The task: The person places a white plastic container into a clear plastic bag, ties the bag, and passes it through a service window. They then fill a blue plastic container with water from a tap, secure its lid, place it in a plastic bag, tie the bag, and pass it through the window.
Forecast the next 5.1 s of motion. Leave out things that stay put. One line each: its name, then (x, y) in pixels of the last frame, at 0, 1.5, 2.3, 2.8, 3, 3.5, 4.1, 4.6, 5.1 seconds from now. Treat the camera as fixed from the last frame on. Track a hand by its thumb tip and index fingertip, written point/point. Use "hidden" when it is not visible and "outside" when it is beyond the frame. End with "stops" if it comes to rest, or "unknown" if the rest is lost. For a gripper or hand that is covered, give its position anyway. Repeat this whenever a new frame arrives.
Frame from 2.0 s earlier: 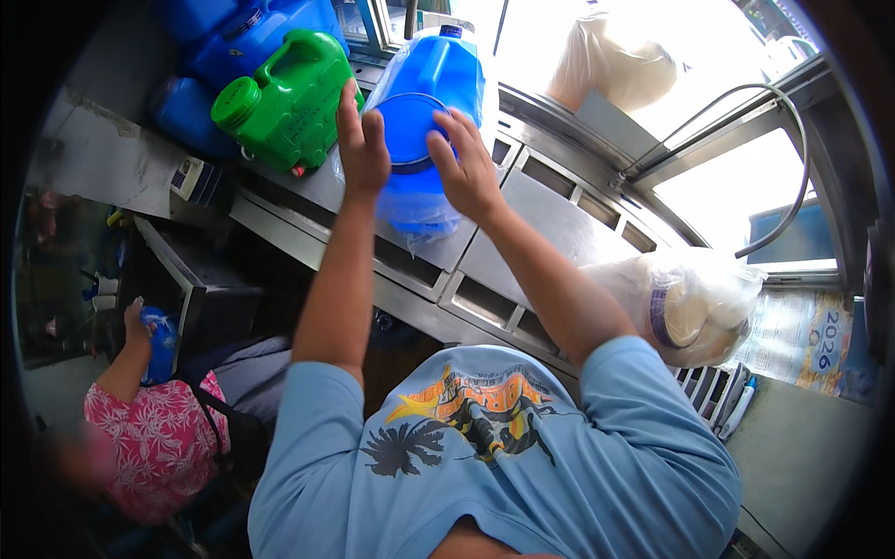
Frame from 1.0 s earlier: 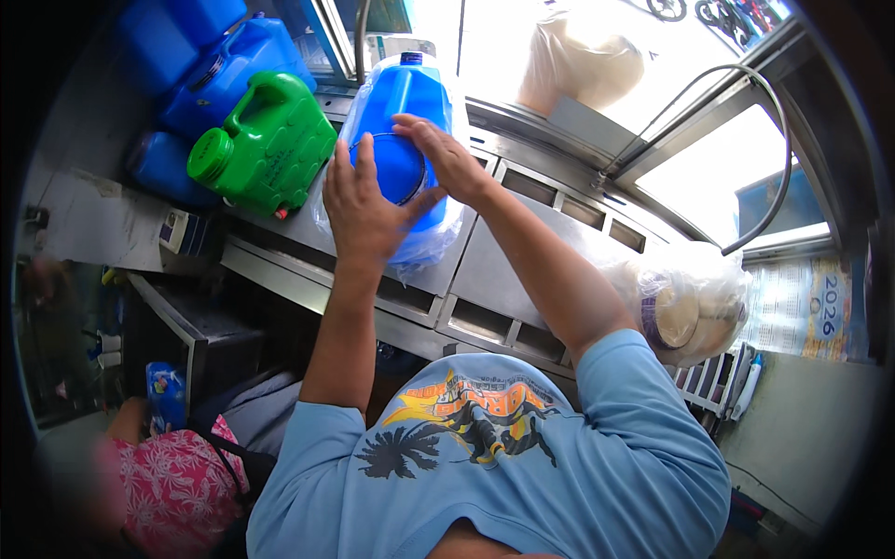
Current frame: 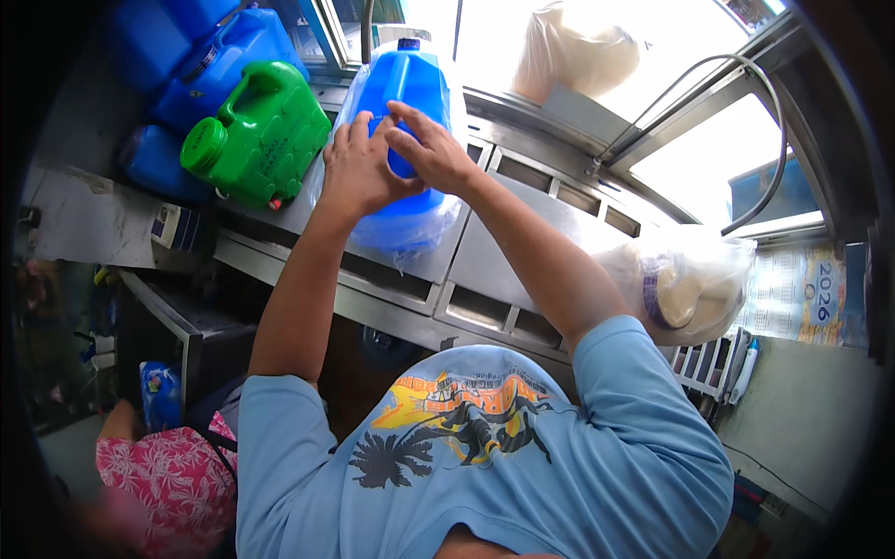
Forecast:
blue plastic water container: (401, 144) (436, 211) stops
round blue lid: (390, 151) (366, 175) stops
clear plastic bag: (406, 224) (442, 235) (418, 160) (435, 163) (437, 175) (436, 171) (443, 189) (439, 166) (448, 190)
left hand: (409, 187)/(388, 116) (320, 191)/(294, 164) (219, 130)/(234, 103) (282, 129)/(292, 136) (287, 175)/(287, 167) (308, 149)/(310, 145) (271, 170)/(272, 182) (288, 132)/(306, 90) (306, 142)/(318, 153)
right hand: (387, 136)/(393, 105) (554, 205)/(557, 190) (595, 163)/(592, 139) (585, 126)/(578, 129) (598, 177)/(601, 166) (577, 145)/(563, 131) (621, 168)/(629, 188) (581, 130)/(574, 93) (593, 164)/(609, 197)

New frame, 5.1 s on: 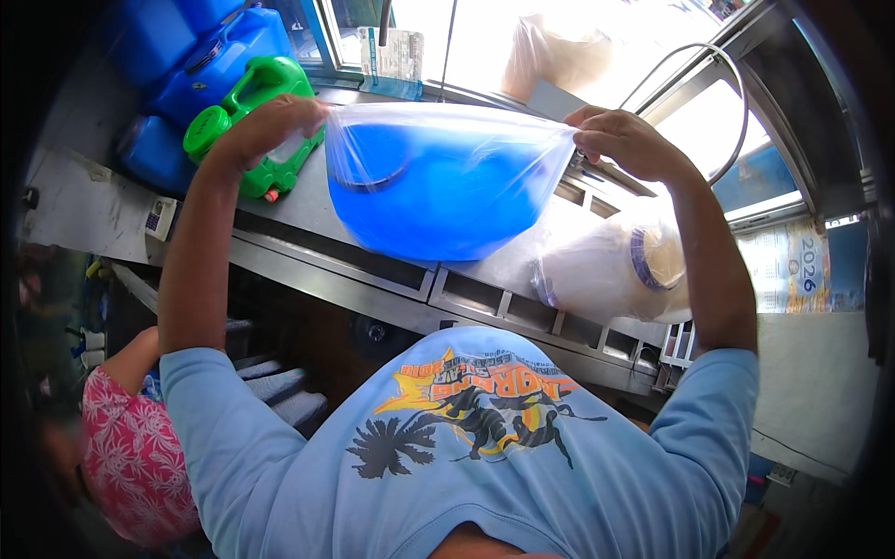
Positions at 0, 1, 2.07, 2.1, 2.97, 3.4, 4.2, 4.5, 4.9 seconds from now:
left hand: (318, 115)/(328, 127) (353, 125)/(347, 122) (305, 117)/(291, 110) (300, 120)/(285, 117) (446, 126)/(447, 92) (447, 105)/(439, 96) (436, 133)/(428, 138) (417, 127)/(412, 123) (476, 110)/(451, 117)
right hand: (576, 132)/(592, 162) (566, 154)/(585, 166) (581, 112)/(586, 107) (587, 114)/(593, 109) (437, 123)/(443, 120) (456, 97)/(454, 100) (425, 160)/(442, 140) (465, 163)/(472, 163) (471, 145)/(481, 146)

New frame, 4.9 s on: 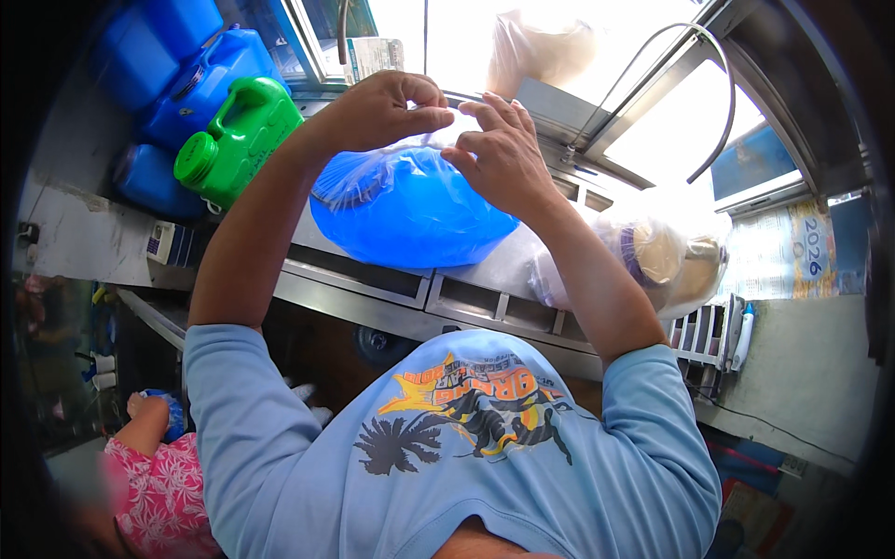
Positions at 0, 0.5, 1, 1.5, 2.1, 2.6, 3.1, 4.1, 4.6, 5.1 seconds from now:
blue plastic water container: (413, 198) (413, 198) (413, 198) (413, 198) (413, 198) (413, 198) (413, 198) (420, 202) (434, 201) (434, 201)
clear plastic bag: (414, 176) (416, 172) (410, 175) (410, 171) (415, 171) (415, 178) (415, 181) (434, 175) (452, 181) (452, 181)
left hand: (443, 120)/(420, 130) (445, 118)/(423, 138) (433, 83)/(417, 108) (442, 119)/(421, 139) (400, 137)/(408, 98) (411, 138)/(425, 111) (416, 139)/(415, 133) (414, 156)/(419, 123) (471, 169)/(471, 135) (599, 247)/(568, 202)
right hand: (445, 155)/(457, 154) (451, 190)/(465, 190) (398, 155)/(421, 169) (416, 175)/(426, 176) (425, 148)/(431, 113) (422, 140)/(423, 127) (426, 134)/(424, 135) (492, 179)/(486, 167) (728, 242)/(731, 233) (734, 224)/(730, 216)

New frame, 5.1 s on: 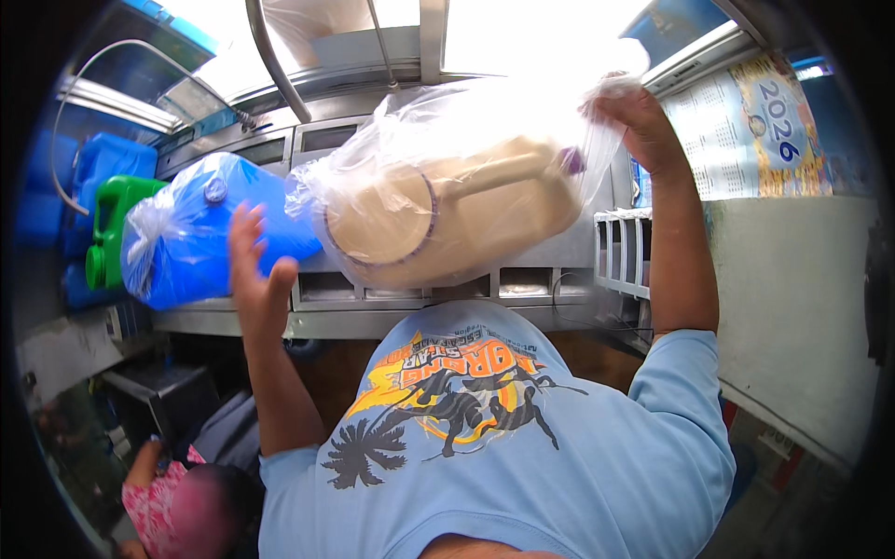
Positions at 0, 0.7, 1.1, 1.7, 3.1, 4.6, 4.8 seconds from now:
left hand: (290, 250)/(252, 213) (274, 155)/(270, 137) (307, 179)/(302, 137) (314, 222)/(299, 231) (282, 241)/(269, 218) (292, 180)/(295, 163) (302, 209)/(288, 220)
right hand: (595, 103)/(589, 93) (626, 82)/(622, 70) (581, 124)/(572, 88) (626, 134)/(623, 134) (605, 107)/(615, 110) (572, 112)/(556, 92) (600, 120)/(612, 119)

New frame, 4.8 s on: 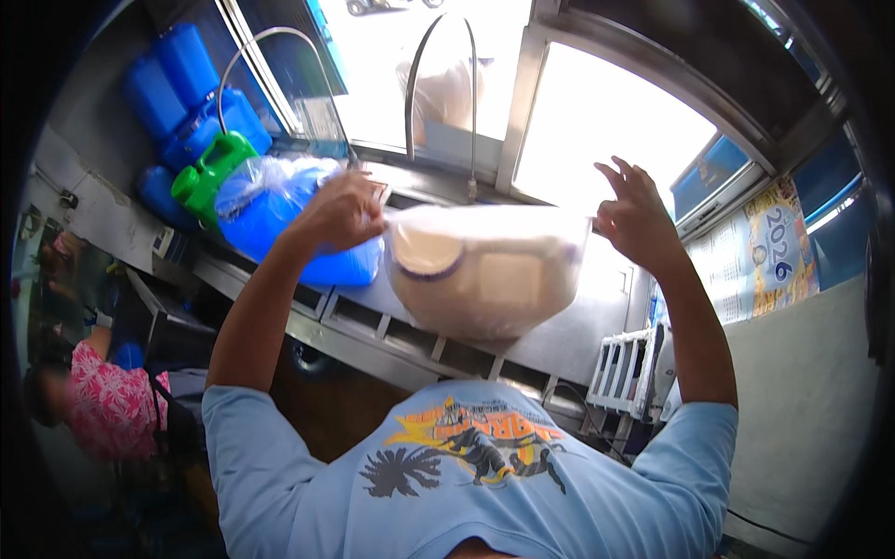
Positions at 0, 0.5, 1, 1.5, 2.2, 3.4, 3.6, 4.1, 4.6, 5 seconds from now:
left hand: (382, 217)/(369, 221) (383, 227)/(366, 244) (477, 234)/(496, 185) (492, 206)/(483, 201) (493, 218)/(490, 217) (521, 216)/(496, 229) (522, 220)/(494, 231) (489, 219)/(500, 213) (501, 227)/(506, 213) (502, 243)/(507, 238)
right hand: (601, 226)/(611, 228) (614, 235)/(603, 239) (481, 254)/(496, 222) (504, 222)/(505, 217) (490, 246)/(505, 226) (518, 273)/(527, 282) (507, 273)/(516, 276) (501, 246)/(504, 228) (510, 236)/(514, 224) (518, 228)/(516, 224)

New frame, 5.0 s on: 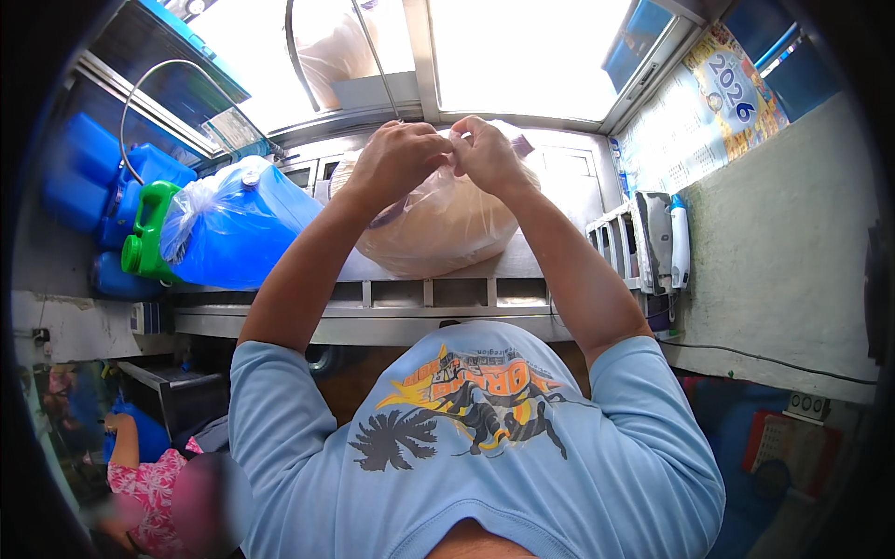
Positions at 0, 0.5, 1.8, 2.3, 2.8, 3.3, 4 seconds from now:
white plastic water container: (439, 212) (439, 212) (476, 159) (471, 173) (493, 143) (513, 129) (565, 112)
clear plastic bag: (439, 193) (434, 193) (476, 146) (468, 166) (491, 133) (513, 117) (570, 102)
metal-framed sliding window: (531, 49) (531, 49) (531, 49) (527, 41) (482, 23) (379, 35) (379, 35)
left hand: (443, 158)/(447, 151) (441, 144)/(441, 155) (463, 263)/(393, 192) (455, 278)/(412, 202) (476, 243)/(433, 168) (500, 207)/(454, 145) (506, 147)/(481, 141)
right hand: (455, 139)/(453, 136) (453, 158)/(455, 150) (519, 99)/(530, 81) (635, 70)/(635, 75) (584, 58)/(589, 63) (589, 98)/(574, 94) (599, 150)/(612, 144)

